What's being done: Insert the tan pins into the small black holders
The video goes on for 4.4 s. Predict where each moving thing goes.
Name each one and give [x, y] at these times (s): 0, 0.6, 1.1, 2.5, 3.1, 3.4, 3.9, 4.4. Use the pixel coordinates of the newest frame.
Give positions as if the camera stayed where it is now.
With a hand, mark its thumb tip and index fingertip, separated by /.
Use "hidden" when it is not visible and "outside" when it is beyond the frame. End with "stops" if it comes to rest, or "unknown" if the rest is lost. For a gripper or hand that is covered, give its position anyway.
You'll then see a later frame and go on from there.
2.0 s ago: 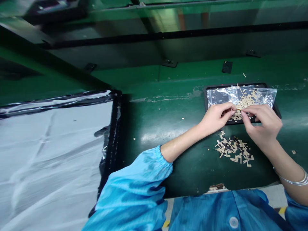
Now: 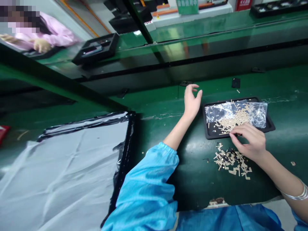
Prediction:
small black plastic holder: [185, 83] [190, 85] [176, 85] [231, 130] [231, 130] [230, 130] stops
small tan pin strip: [230, 133] [229, 132] [229, 133] [239, 124] stops
left hand: [200, 92]/[198, 89] [193, 87]/[187, 84] [167, 80]/[178, 81] [238, 129]/[228, 123] stops
right hand: [233, 134]/[231, 136] [233, 135]/[229, 137] [233, 134]/[231, 137] [239, 124]/[243, 125] stops

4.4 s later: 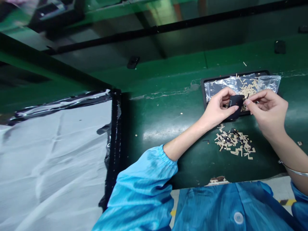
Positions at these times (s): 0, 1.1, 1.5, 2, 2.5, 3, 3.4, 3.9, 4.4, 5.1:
small black plastic holder: [235, 106] [237, 107] [239, 106] [238, 106] [240, 106] [239, 100] [236, 100] [224, 83] [222, 51] [222, 51]
left hand: [245, 107]/[235, 101] [246, 109]/[235, 101] [245, 109]/[235, 99] [246, 109]/[235, 98] [246, 109]/[238, 96] [245, 110]/[243, 90] [238, 107]/[243, 89] [234, 87]/[234, 76] unknown
right hand: [244, 102]/[248, 101] [244, 100]/[248, 101] [248, 96]/[250, 97] [246, 97]/[249, 100] [246, 101]/[251, 102] [244, 103]/[250, 102] [245, 104]/[249, 103] [243, 101]/[245, 106] [224, 128]/[222, 130] [227, 126]/[227, 128]

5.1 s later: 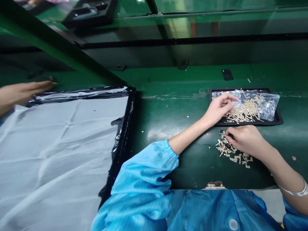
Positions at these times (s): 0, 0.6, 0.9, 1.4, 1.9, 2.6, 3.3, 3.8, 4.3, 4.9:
left hand: [238, 103]/[239, 103] [243, 109]/[236, 116] [244, 114]/[240, 118] [231, 104]/[233, 101] [229, 105]/[233, 100] [239, 112]/[241, 111] [241, 113]/[238, 115] [242, 111]/[241, 116] [239, 114]/[241, 118] [239, 115]/[241, 120]
right hand: [228, 134]/[228, 136] [243, 117]/[241, 117] [246, 114]/[243, 114] [243, 114]/[241, 117] [240, 114]/[239, 114] [243, 112]/[245, 113] [244, 112]/[245, 114] [245, 111]/[246, 113] [243, 113]/[240, 114] [243, 114]/[240, 116]

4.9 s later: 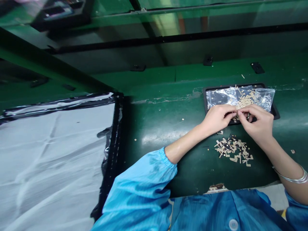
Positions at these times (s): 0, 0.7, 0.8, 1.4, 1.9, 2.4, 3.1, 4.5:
small black plastic holder: [138, 67] [138, 67] [138, 67] [138, 67] [138, 67] [138, 67] [162, 64] [256, 104]
small tan pin strip: [237, 111] [237, 110] [237, 110] [241, 107] [236, 115] [247, 109] [243, 113] [245, 115]
left hand: [236, 114]/[238, 119] [235, 111]/[238, 116] [235, 111]/[238, 116] [235, 106]/[232, 113] [238, 111]/[231, 118] [233, 112]/[240, 106] [173, 69]/[162, 62] [239, 99]/[228, 101]
right hand: [239, 112]/[237, 114] [239, 113]/[237, 113] [239, 113]/[237, 113] [247, 109]/[242, 109] [238, 115]/[238, 117] [248, 110]/[248, 111] [244, 114]/[245, 116] [244, 115]/[245, 117]

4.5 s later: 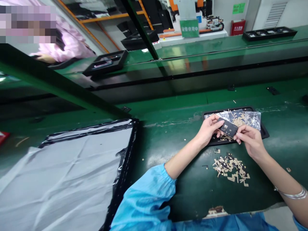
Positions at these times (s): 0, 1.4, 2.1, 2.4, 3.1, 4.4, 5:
small black plastic holder: [228, 128] [225, 132] [222, 133] [222, 133] [222, 134] [225, 135] [226, 129]
left hand: [228, 121]/[221, 123] [233, 132]/[229, 131] [234, 132]/[229, 131] [234, 132]/[229, 131] [235, 132]/[229, 131] [235, 133]/[233, 127] [237, 137]/[234, 122]

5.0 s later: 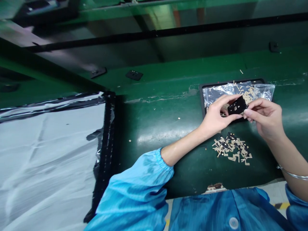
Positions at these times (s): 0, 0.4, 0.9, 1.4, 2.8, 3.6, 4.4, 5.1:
small black plastic holder: [237, 107] [235, 107] [219, 79] [204, 66] [235, 62] stops
small tan pin strip: [244, 112] [245, 112] [227, 122] hidden hidden hidden hidden hidden
small tan pin strip: hidden hidden hidden hidden [245, 109] [240, 107] [238, 109] [238, 106]
left hand: [245, 117]/[244, 98] [241, 115]/[245, 99] [223, 77]/[224, 82] [202, 60]/[205, 61] [243, 113]/[236, 122] [243, 109]/[238, 111] [236, 113]/[238, 117] [236, 107]/[236, 111]
right hand: [242, 111]/[246, 111] [243, 111]/[246, 114] [231, 121]/[230, 125] [220, 132]/[223, 138] [245, 109]/[246, 110] [244, 110]/[242, 109] [240, 110]/[239, 112] [242, 108]/[240, 108]

